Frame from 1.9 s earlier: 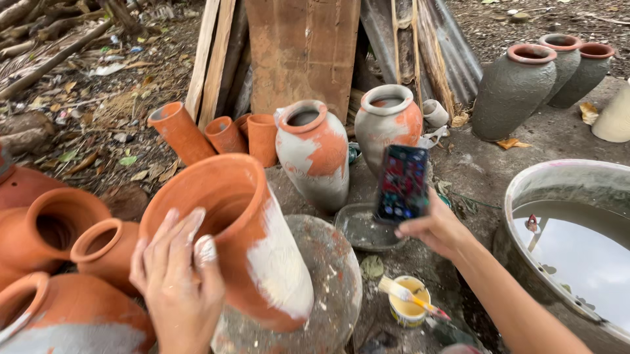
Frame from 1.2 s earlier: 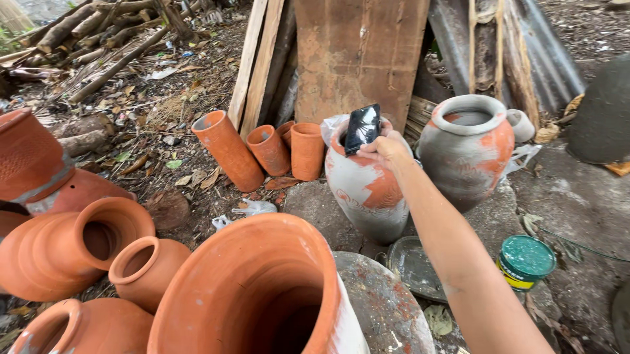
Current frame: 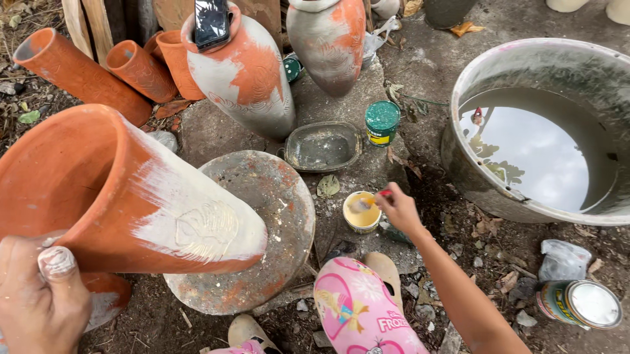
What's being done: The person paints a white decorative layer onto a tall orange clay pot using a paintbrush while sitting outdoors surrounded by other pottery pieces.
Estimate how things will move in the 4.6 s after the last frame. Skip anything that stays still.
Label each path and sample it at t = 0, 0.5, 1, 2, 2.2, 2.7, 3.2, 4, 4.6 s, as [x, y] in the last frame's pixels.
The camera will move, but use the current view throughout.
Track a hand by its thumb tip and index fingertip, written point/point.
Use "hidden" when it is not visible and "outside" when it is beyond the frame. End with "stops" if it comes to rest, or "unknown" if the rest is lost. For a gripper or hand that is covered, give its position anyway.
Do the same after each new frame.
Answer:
tall orange clay pot: [133, 197] [160, 194] [127, 203] [114, 217] [119, 218] [113, 219] [91, 238] [101, 225] [101, 226]
paintbrush with yellow and red handle: [372, 201] [368, 210] [385, 212] [136, 231] [47, 209] [118, 208] [154, 264] [181, 303] [187, 265]
left hand: [70, 266]/[73, 261] [151, 174]/[145, 189] [29, 172]/[45, 187] [1, 168]/[7, 137] [4, 167]/[20, 138] outside outside outside outside
right hand: [376, 197]/[383, 196] [362, 218]/[366, 213] [404, 199]/[404, 202] [153, 230]/[139, 213] [101, 221]/[64, 216] [152, 213]/[136, 203] [188, 261]/[164, 273] [208, 301]/[187, 313] [215, 273]/[189, 280]

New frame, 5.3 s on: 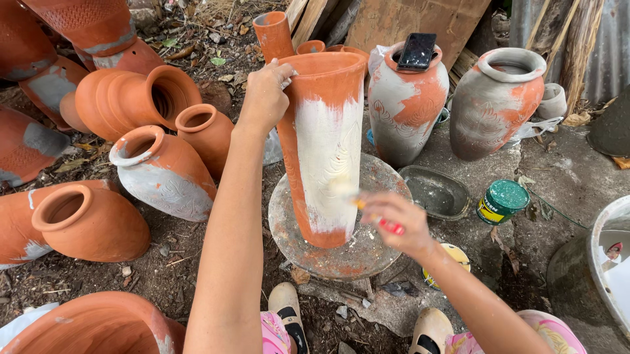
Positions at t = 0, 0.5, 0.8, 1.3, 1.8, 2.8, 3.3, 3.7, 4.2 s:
tall orange clay pot: [321, 148] [319, 151] [313, 151] [310, 151] [311, 151] [335, 155] [331, 157] [327, 153] [323, 152]
paintbrush with yellow and red handle: [362, 205] [365, 171] [357, 196] [353, 257] [365, 192] [439, 99] [409, 122] [409, 110] [392, 206]
left hand: [274, 90]/[293, 76] [273, 92]/[290, 79] [259, 97]/[274, 83] [256, 98]/[272, 82] [257, 97]/[272, 83] [298, 91]/[311, 84] [290, 93]/[302, 87] [286, 89]/[298, 80] [284, 87]/[294, 79]
right hand: [369, 217]/[365, 209] [374, 185]/[370, 180] [368, 206]/[362, 204] [365, 261]/[357, 264] [382, 205]/[377, 209] [445, 100]/[454, 98] [425, 127]/[427, 126] [420, 106]/[430, 104] [401, 202]/[410, 198]

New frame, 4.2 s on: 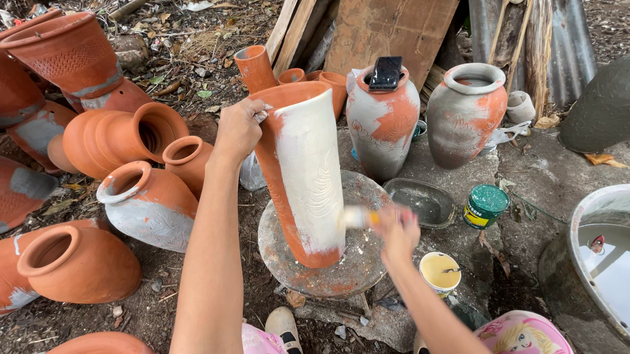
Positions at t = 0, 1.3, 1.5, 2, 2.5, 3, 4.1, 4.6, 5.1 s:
tall orange clay pot: [301, 172] [306, 170] [306, 169] [302, 170] [291, 169] [286, 169] [309, 161] stops
paintbrush with yellow and red handle: [374, 217] [327, 213] [320, 197] [329, 156] [331, 211] [363, 266] [436, 266] [457, 267] [481, 289]
left hand: [259, 115]/[268, 107] [271, 112]/[285, 101] [270, 112]/[283, 101] [261, 115]/[275, 102] [237, 123]/[252, 106] [242, 129]/[254, 120] [272, 118]/[278, 117] [271, 119]/[278, 121] [267, 118]/[275, 114]
right hand: [381, 213]/[390, 208] [327, 220]/[325, 211] [330, 212]/[321, 206] [335, 177]/[332, 172] [327, 211]/[333, 214] [373, 275]/[363, 274] [434, 271]/[435, 265] [469, 262]/[468, 265] [497, 289]/[496, 292]

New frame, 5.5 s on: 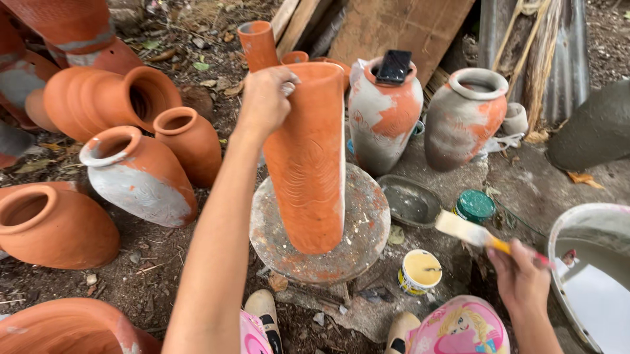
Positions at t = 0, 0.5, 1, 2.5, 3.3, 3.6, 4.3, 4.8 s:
paintbrush with yellow and red handle: [490, 241] [362, 137] [343, 158] [340, 263] [350, 176] [332, 263] [339, 232] [352, 219]
left hand: [281, 87]/[294, 81] [293, 95]/[309, 81] [274, 100]/[290, 88] [261, 97]/[276, 87] [274, 99]/[292, 85] stops
right hand: [518, 244]/[516, 245] [365, 158]/[369, 146] [353, 172]/[352, 160] [350, 278]/[340, 270] [349, 204]/[353, 196] [334, 269]/[333, 271] [344, 245]/[342, 236] [355, 233]/[352, 229]

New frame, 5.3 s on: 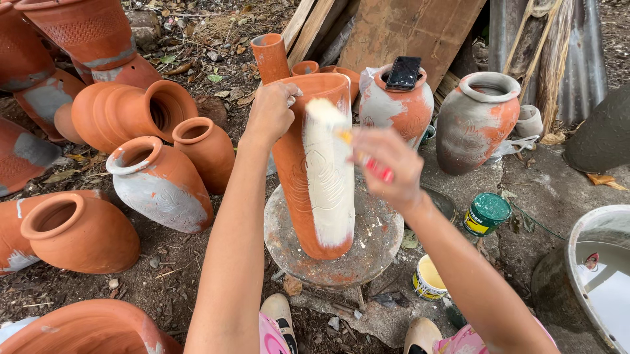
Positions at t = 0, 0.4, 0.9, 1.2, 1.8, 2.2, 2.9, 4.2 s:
paintbrush with yellow and red handle: [348, 138] [349, 252] [348, 131] [384, 116] [386, 130] [331, 174] [371, 162] [436, 171]
left hand: [281, 107]/[297, 93] [280, 110]/[297, 97] [277, 109]/[292, 99] [274, 110]/[280, 103] [267, 111]/[274, 105] [273, 105]/[279, 99] [268, 103]/[275, 96] [288, 145]/[293, 138]
right hand: [353, 160]/[357, 146] [354, 256]/[353, 259] [351, 150]/[353, 146] [404, 115]/[406, 113] [396, 131]/[399, 130] [334, 185]/[339, 173] [387, 168]/[390, 167] [444, 160]/[449, 161]

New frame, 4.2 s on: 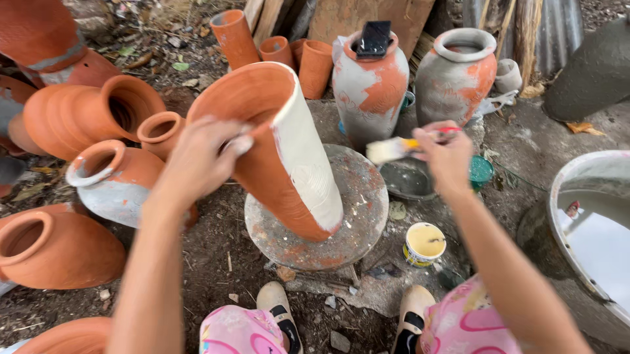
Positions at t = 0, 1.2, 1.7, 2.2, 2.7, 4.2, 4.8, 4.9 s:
tall orange clay pot: [281, 152] hidden [297, 145] [285, 148] [282, 152] stops
paintbrush with yellow and red handle: [411, 144] [436, 232] [462, 252] [458, 192] [309, 123] [331, 241] [321, 189] [333, 142]
right hand: [418, 132]/[424, 132] [439, 233]/[441, 233] [478, 251]/[478, 255] [477, 196]/[475, 194] [324, 143]/[320, 136] [337, 245]/[333, 242] [332, 198]/[324, 198] [335, 166]/[332, 160]

